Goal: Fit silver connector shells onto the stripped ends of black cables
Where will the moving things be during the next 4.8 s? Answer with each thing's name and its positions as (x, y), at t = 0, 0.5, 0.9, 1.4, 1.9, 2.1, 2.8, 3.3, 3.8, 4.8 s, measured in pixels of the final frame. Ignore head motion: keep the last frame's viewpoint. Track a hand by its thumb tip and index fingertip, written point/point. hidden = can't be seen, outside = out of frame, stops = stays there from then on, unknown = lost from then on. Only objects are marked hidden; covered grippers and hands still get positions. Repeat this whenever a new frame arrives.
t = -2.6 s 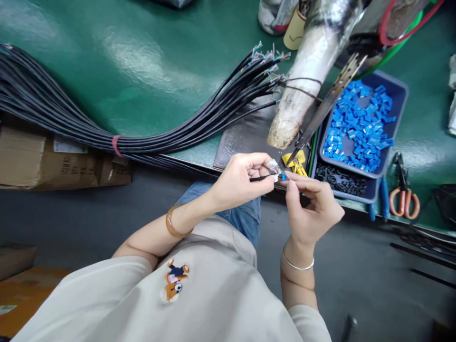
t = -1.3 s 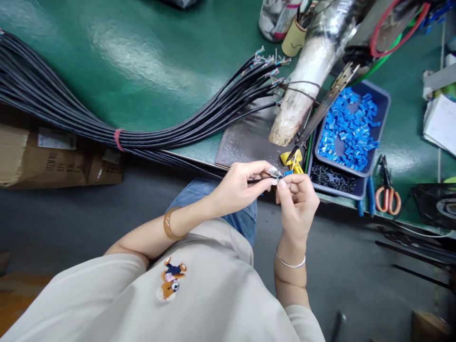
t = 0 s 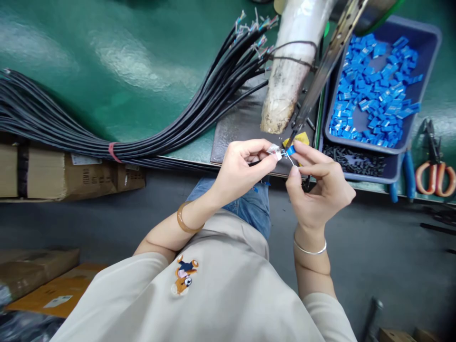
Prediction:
small blue connector: (290, 151) (290, 150) (290, 152) (291, 152) (289, 153) (288, 154) (292, 154) (292, 168) (292, 171) (291, 149)
thin silver solder wire: (291, 161) (289, 159) (290, 160) (292, 161) (287, 162) (288, 162) (294, 162) (306, 161) (319, 160) (288, 157)
left hand: (280, 156)/(280, 162) (281, 156)/(279, 161) (279, 157)/(276, 166) (280, 158)/(280, 165) (280, 158)/(278, 166) (280, 161)/(275, 168) (281, 159)/(281, 165) (278, 173)/(276, 179) (280, 174)/(275, 179) (280, 152)/(275, 159)
right hand: (292, 171)/(294, 173) (291, 172)/(293, 172) (291, 172)/(293, 172) (290, 172)/(293, 171) (289, 171)/(289, 171) (289, 173)/(289, 173) (292, 172)/(296, 173) (291, 176)/(293, 167) (314, 180)/(318, 177) (288, 168)/(291, 168)

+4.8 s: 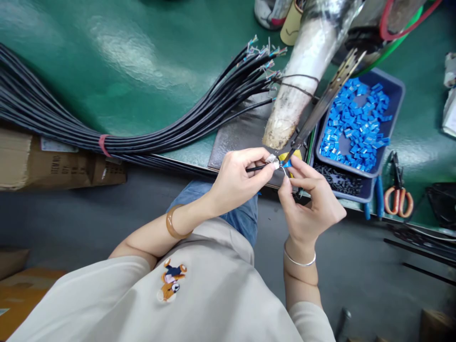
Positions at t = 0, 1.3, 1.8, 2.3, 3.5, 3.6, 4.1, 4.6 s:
black cable: (201, 172) (212, 184) (212, 184) hidden hidden hidden hidden hidden
black cable: (242, 112) (235, 117) (190, 156) (167, 183) (199, 183) (197, 184) (205, 178) (196, 182)
small blue connector: (286, 163) (258, 192) (258, 192) hidden hidden hidden hidden hidden
thin silver solder wire: (284, 171) hidden (351, 122) hidden (274, 180) (289, 178) (304, 178) (290, 170)
left hand: (278, 166)/(272, 171) (227, 124)/(229, 125) (197, 158)/(194, 160) (246, 247)/(259, 233) (273, 186)/(269, 186) (273, 192)/(270, 189) (259, 208)/(262, 221) (272, 182)/(266, 185)

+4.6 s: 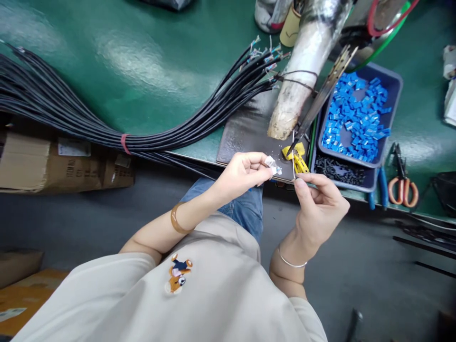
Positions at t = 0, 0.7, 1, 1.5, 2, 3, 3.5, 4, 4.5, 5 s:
black cable: (207, 174) (210, 173) (212, 172) (213, 174) (206, 173) (202, 167) (206, 185) (208, 181) (206, 177) (209, 178)
thin silver solder wire: (294, 160) (294, 153) (295, 152) (293, 153) (295, 157) (307, 162) (344, 154) (343, 118) (306, 154) (298, 161)
small black plastic piece: hidden hidden hidden hidden hidden hidden hidden (336, 168) (315, 182) (286, 180)
left hand: (277, 171)/(272, 174) (282, 176)/(274, 178) (282, 179)/(280, 185) (281, 178)/(279, 177) (288, 178)/(274, 181) (285, 190)/(285, 194) (273, 200)/(277, 203) (281, 180)/(277, 183) (285, 176)/(276, 179) (288, 184)/(278, 180)
right hand: (295, 179)/(299, 176) (283, 177)/(284, 178) (287, 180)/(288, 180) (285, 181)/(286, 181) (298, 180)/(300, 178) (309, 187)/(313, 180) (361, 187)/(369, 180) (335, 169)/(337, 168) (318, 181)/(323, 177) (291, 184)/(288, 177)

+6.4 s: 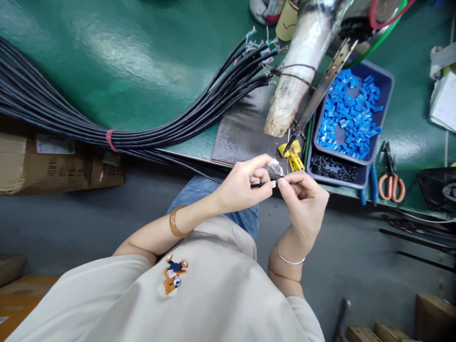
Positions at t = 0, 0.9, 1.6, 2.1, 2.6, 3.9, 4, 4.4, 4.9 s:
black cable: (207, 176) (202, 178) (191, 178) (197, 176) (207, 171) (204, 166) stops
thin silver solder wire: (289, 152) (366, 129) (358, 116) (351, 104) (295, 152) (285, 161) stops
small blue connector: hidden hidden (339, 131) (357, 136) (288, 163) (283, 155) (283, 155) (288, 153) (287, 156)
left hand: (274, 185)/(272, 177) (279, 188)/(276, 189) (275, 164)/(265, 168) (279, 171)/(269, 171) (281, 166)/(276, 170) (279, 156)/(273, 162) stops
right hand: (279, 180)/(280, 185) (364, 140)/(377, 145) (339, 136)/(342, 138) (360, 132)/(362, 136) (295, 177)/(298, 174) (285, 168)/(288, 172) stops

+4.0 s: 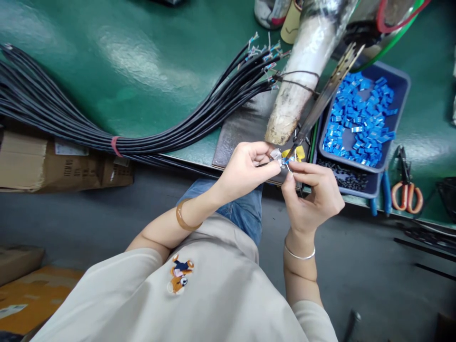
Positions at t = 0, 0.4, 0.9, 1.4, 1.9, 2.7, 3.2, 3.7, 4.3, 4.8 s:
thin silver solder wire: (288, 168) (287, 168) (286, 169) (291, 155) (289, 161) (284, 170) stops
small blue connector: (285, 162) (290, 160) (289, 164) (287, 172) (282, 179) (283, 177) (283, 175) (287, 168) (290, 165) (286, 167)
left hand: (281, 163)/(275, 170) (280, 164)/(274, 169) (281, 166)/(275, 172) (283, 174)/(273, 180) (276, 181)/(271, 187) (277, 181)/(272, 185) (277, 177)/(272, 182) (280, 170)/(273, 177) (280, 167)/(277, 172) (280, 169)/(274, 174)
right hand: (288, 175)/(290, 180) (287, 176)/(288, 179) (287, 175)/(288, 178) (292, 177)/(293, 179) (284, 184)/(282, 183) (288, 181)/(289, 180) (288, 179)/(287, 179) stops

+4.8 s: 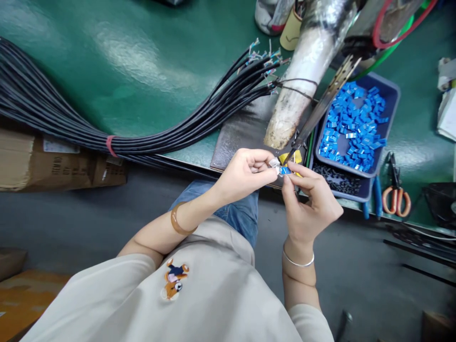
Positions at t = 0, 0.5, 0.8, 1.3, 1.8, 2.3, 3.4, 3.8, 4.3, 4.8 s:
left hand: (278, 172)/(272, 178) (277, 170)/(275, 174) (279, 171)/(274, 175) (276, 182)/(273, 185) (273, 180)/(272, 184) (277, 174)/(272, 179) (276, 168)/(275, 173) stops
right hand: (285, 180)/(285, 180) (285, 179)/(286, 178) (284, 179)/(286, 179) (284, 185)/(283, 183) (297, 183)/(299, 183) (285, 186)/(289, 184) (286, 179)/(289, 182) (286, 182)/(288, 185) stops

